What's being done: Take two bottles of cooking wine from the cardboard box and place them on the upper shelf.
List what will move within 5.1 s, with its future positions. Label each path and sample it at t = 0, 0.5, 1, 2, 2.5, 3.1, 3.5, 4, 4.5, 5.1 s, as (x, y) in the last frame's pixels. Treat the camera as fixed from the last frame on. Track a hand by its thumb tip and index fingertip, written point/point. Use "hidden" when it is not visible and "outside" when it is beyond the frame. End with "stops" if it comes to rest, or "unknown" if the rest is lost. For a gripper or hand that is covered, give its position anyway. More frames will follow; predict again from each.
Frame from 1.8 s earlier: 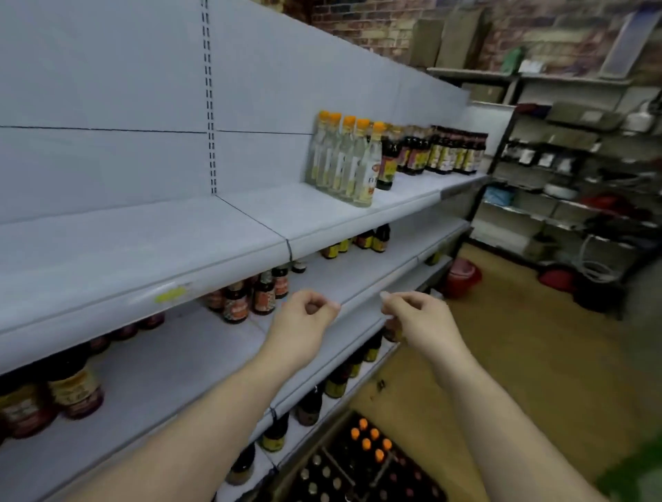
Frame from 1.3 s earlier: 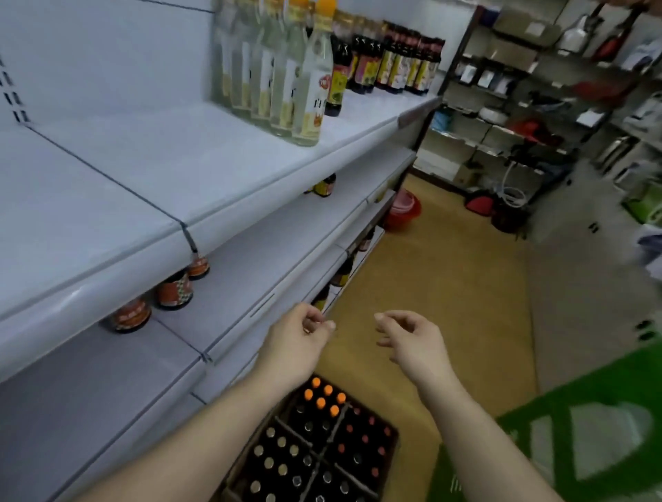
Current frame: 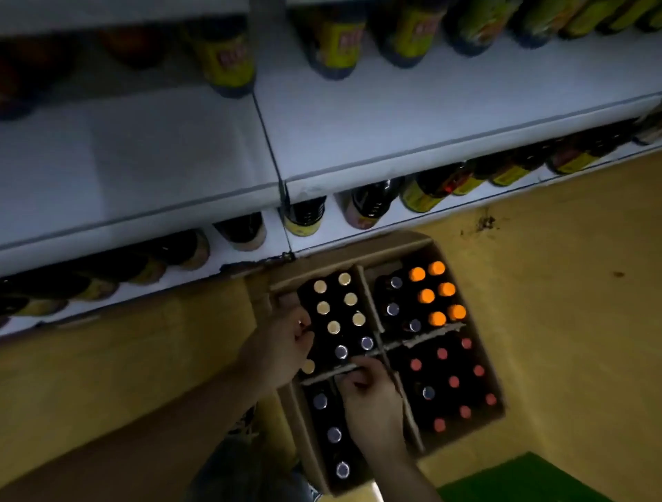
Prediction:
yellow-labeled cooking wine bottle: (304, 345) (304, 345) (302, 345) (295, 360) (312, 392) hidden hidden hidden hidden hidden
yellow-labeled cooking wine bottle: (308, 366) (308, 366) (305, 367) (316, 381) (374, 420) hidden hidden hidden hidden hidden
left hand: (311, 329)/(310, 324) (296, 348)/(313, 330) (302, 344)/(311, 335) (295, 363)/(303, 346) (318, 392)/(333, 350) unknown
right hand: (345, 379)/(351, 362) (298, 370)/(312, 356) (300, 365)/(311, 359) (308, 380)/(320, 372) (349, 421)/(367, 396) unknown

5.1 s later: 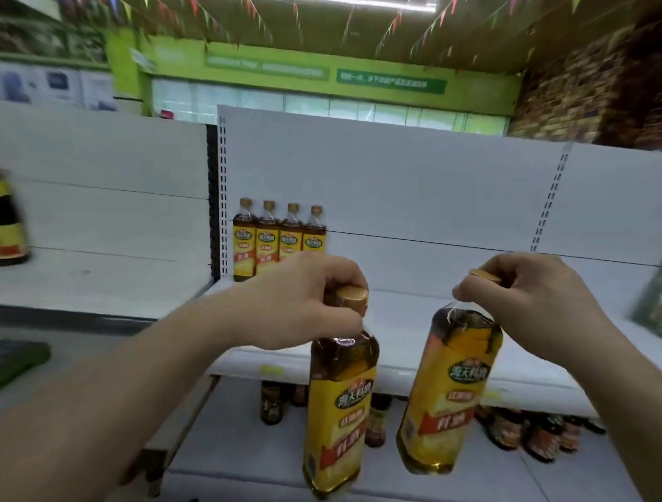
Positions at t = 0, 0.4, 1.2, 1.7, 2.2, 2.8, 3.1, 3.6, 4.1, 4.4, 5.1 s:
yellow-labeled cooking wine bottle: (340, 398) (289, 308) (225, 258) (211, 251) (219, 253) (228, 261) (232, 258) (241, 252) (242, 250) stops
yellow-labeled cooking wine bottle: (452, 383) (371, 301) (279, 259) (249, 253) (250, 252) (260, 259) (263, 256) (265, 252) stops
left hand: (360, 322)/(362, 313) (300, 249)/(307, 240) (229, 216)/(236, 214) (219, 217)/(225, 218) (229, 219)/(237, 210) (226, 279)/(218, 272) (229, 275)/(222, 269) (237, 267)/(231, 264) (239, 265)/(233, 261) stops
right hand: (455, 286)/(475, 303) (370, 232)/(385, 245) (284, 216)/(294, 222) (258, 214)/(272, 223) (249, 218)/(266, 224) (251, 280)/(269, 268) (256, 277)/(271, 265) (261, 272)/(272, 262) stops

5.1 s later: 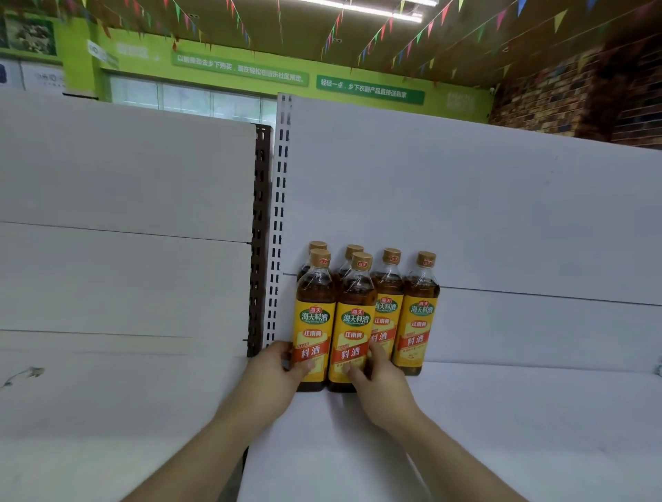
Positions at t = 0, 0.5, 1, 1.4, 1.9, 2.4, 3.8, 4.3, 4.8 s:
left hand: (312, 356)/(302, 346) (333, 385)/(319, 375) (484, 453)/(460, 435) outside unknown
right hand: (349, 361)/(355, 342) (365, 374)/(366, 378) (527, 449)/(518, 454) outside unknown

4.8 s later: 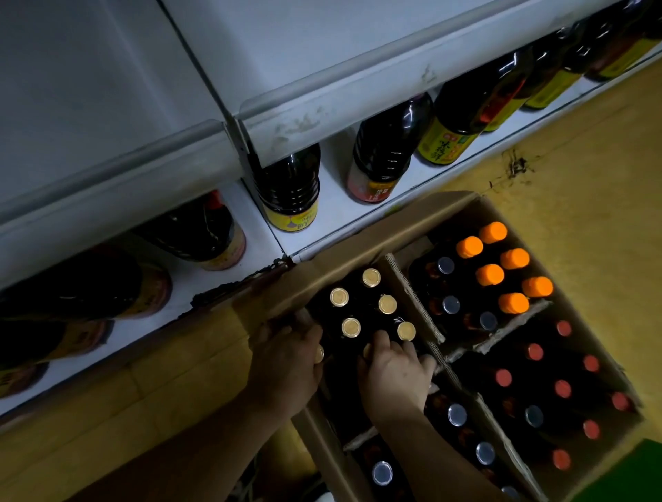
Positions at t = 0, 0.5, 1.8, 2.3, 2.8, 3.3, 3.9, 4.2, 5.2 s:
yellow-labeled cooking wine bottle: (318, 354) (319, 368) hidden hidden hidden hidden hidden hidden hidden
yellow-labeled cooking wine bottle: (368, 352) (372, 365) hidden hidden hidden hidden hidden hidden hidden
left hand: (325, 364)/(325, 339) (332, 374)/(324, 356) unknown
right hand: (359, 351)/(374, 345) (361, 373)/(376, 367) unknown

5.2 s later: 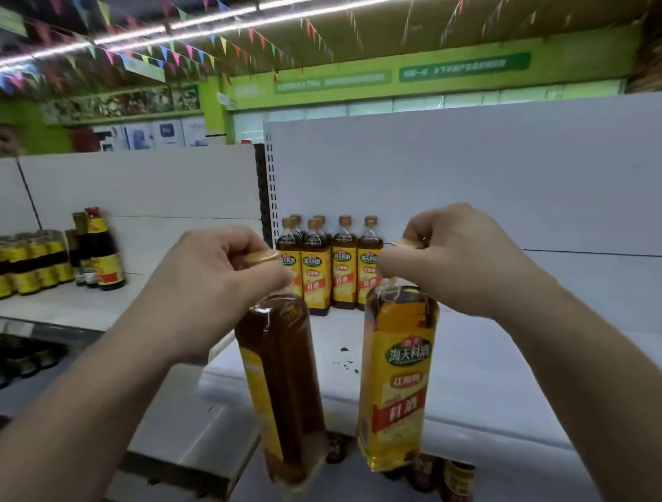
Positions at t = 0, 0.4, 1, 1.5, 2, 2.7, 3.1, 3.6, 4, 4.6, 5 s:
yellow-labeled cooking wine bottle: (281, 378) (306, 302) (301, 292) (307, 292) (307, 289) (325, 292) (332, 286) (337, 278) (339, 274) stops
yellow-labeled cooking wine bottle: (398, 367) (394, 312) (351, 299) (348, 298) (345, 294) (362, 294) (368, 288) (367, 280) (365, 275) stops
left hand: (290, 270)/(277, 279) (313, 207)/(300, 220) (318, 229)/(302, 233) (327, 237)/(313, 239) (325, 245)/(312, 242) (335, 323)/(330, 294) (347, 313)/(329, 293) (351, 301)/(330, 295) (349, 296)/(327, 290) (339, 292)/(331, 292) (336, 291)/(331, 298)
right hand: (378, 259)/(409, 271) (378, 221)/(402, 236) (356, 241)/(374, 247) (354, 246)/(374, 252) (346, 271)/(374, 259) (355, 315)/(377, 300) (362, 309)/(381, 294) (361, 300)/(378, 291) (362, 294)/(373, 288) (363, 292)/(366, 288) (363, 292)/(369, 291)

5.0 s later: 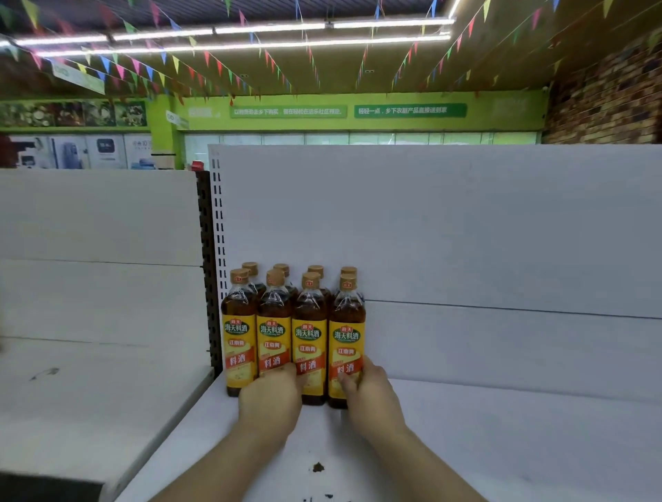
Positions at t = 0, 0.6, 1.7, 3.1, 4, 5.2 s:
left hand: (304, 368)/(297, 377) (285, 401)/(282, 416) outside unknown
right hand: (339, 369)/(345, 364) (332, 401)/(334, 410) outside unknown

